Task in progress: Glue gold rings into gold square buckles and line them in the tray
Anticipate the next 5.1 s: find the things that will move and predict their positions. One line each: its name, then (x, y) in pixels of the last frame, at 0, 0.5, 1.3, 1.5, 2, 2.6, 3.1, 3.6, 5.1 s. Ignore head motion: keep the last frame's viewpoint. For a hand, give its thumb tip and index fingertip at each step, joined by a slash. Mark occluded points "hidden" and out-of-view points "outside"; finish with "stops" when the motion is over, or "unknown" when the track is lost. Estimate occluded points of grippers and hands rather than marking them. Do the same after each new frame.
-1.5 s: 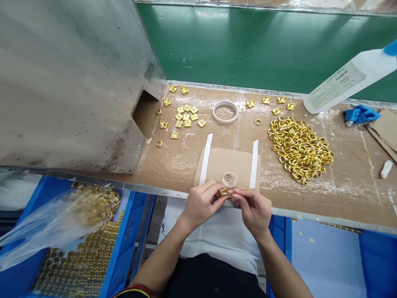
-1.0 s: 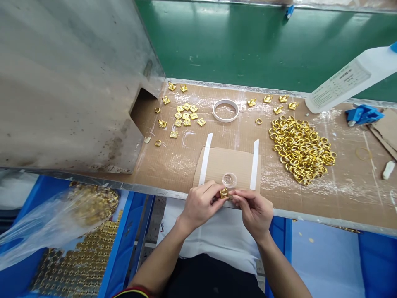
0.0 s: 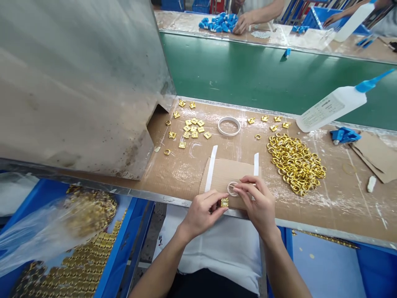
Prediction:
thin glue applicator stick: (236, 188) (236, 188) (240, 187) (241, 188) (237, 201) (234, 202) (234, 202) (234, 201) (235, 187)
right hand: (238, 185)/(233, 187) (241, 185)/(236, 187) (247, 185)/(243, 190) (250, 184)/(245, 190) (243, 201)/(240, 204) (239, 200)/(235, 203) (239, 200)/(235, 203) (240, 201)/(235, 202) (239, 183)/(234, 189)

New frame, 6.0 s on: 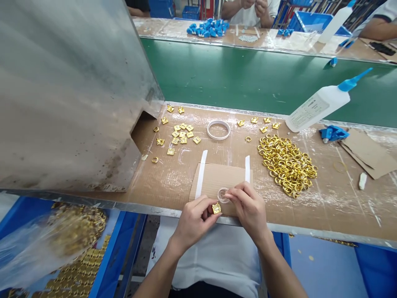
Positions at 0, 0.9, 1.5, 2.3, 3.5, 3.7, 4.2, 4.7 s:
thin glue applicator stick: (225, 195) (231, 198) (226, 209) stops
right hand: (229, 190)/(224, 195) (239, 190)/(234, 197) (232, 205)/(225, 208) (228, 207)/(222, 210) (228, 208)/(222, 211) (228, 208)/(223, 211) (230, 208)/(225, 210) (230, 207)/(226, 210)

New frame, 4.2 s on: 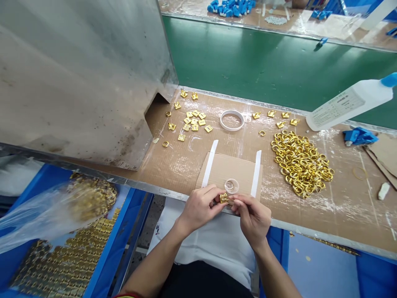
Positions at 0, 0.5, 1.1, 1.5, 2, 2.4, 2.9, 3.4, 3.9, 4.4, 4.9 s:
thin glue applicator stick: (231, 199) (231, 199) (232, 198) (231, 199) (231, 198) (237, 189) (233, 186) (240, 190) (232, 199) stops
right hand: (237, 199)/(231, 201) (237, 199)/(232, 200) (237, 199)/(232, 200) (237, 200)/(232, 200) (237, 199)/(231, 200) (243, 190)/(239, 194) (238, 185)/(233, 188) (248, 190)/(242, 192) (239, 199)/(233, 199) stops

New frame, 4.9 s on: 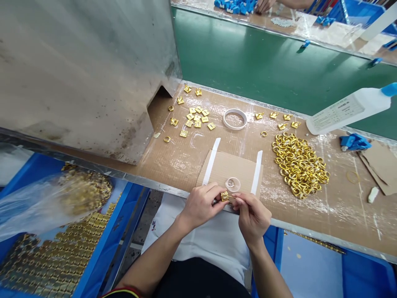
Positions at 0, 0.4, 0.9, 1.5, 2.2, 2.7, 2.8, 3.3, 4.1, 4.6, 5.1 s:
thin glue applicator stick: (232, 197) (232, 197) (232, 198) (233, 197) (235, 185) (241, 187) (239, 190) (232, 198) (232, 196) (238, 185) (234, 185)
right hand: (238, 197)/(233, 198) (238, 198)/(233, 198) (237, 198)/(232, 197) (241, 197)/(236, 197) (240, 184)/(235, 186) (249, 186)/(243, 187) (249, 189)/(243, 191) (237, 198)/(232, 199) (237, 197)/(232, 198) (246, 186)/(241, 186) (261, 201)/(262, 195)

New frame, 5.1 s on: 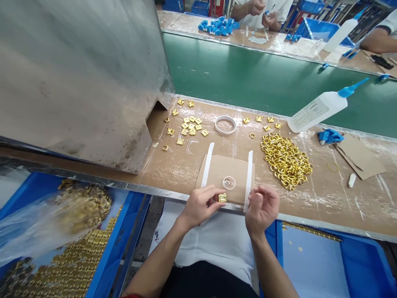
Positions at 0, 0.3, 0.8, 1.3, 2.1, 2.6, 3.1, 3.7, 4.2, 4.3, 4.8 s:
gold square buckle: (222, 197) (223, 210) (224, 258) (172, 213) (68, 284) outside outside (139, 257) (216, 240) (222, 241) (219, 236)
gold ring: hidden hidden hidden hidden hidden hidden hidden (149, 269) (248, 254) (252, 249) (240, 241)
left hand: (227, 202)/(227, 195) (228, 216)/(228, 206) (229, 286)/(233, 245) (167, 219)/(185, 198) outside/(90, 261) outside/(58, 294) outside/(49, 274) (131, 280)/(151, 237) (216, 260)/(216, 232) (225, 257)/(223, 233) (218, 243)/(220, 228)
right hand: (254, 194)/(255, 189) (234, 218)/(225, 220) (232, 271)/(223, 264) (192, 247)/(189, 243) (5, 155)/(7, 153) (34, 133)/(46, 124) unknown

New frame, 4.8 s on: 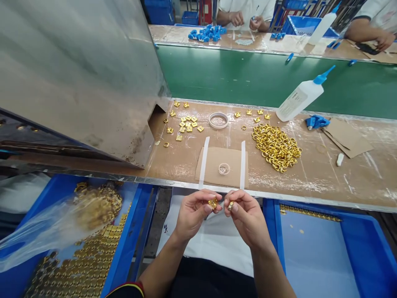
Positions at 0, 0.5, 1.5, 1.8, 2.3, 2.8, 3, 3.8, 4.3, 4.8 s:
gold square buckle: (213, 204) (215, 202) (214, 201) (212, 201) (208, 198) (207, 202) (206, 203) (201, 205) (200, 206) (197, 212)
gold ring: (230, 205) (220, 201) (217, 200) (216, 201) (210, 198) (209, 202) (209, 203) (204, 206) (203, 207) (202, 211)
left hand: (212, 207)/(214, 199) (215, 207)/(216, 196) (217, 207)/(216, 197) (216, 206)/(215, 197) (211, 204)/(209, 195) (209, 209)/(207, 198) (206, 210)/(207, 198) (202, 205)/(204, 209) (198, 205)/(202, 213) (198, 206)/(198, 217)
right hand: (231, 203)/(228, 200) (221, 203)/(219, 201) (219, 202)/(217, 207) (217, 202)/(215, 208) (214, 200)/(208, 203) (213, 202)/(204, 202) (213, 204)/(205, 201) (210, 203)/(201, 206) (213, 208)/(201, 203) (210, 212)/(203, 211)

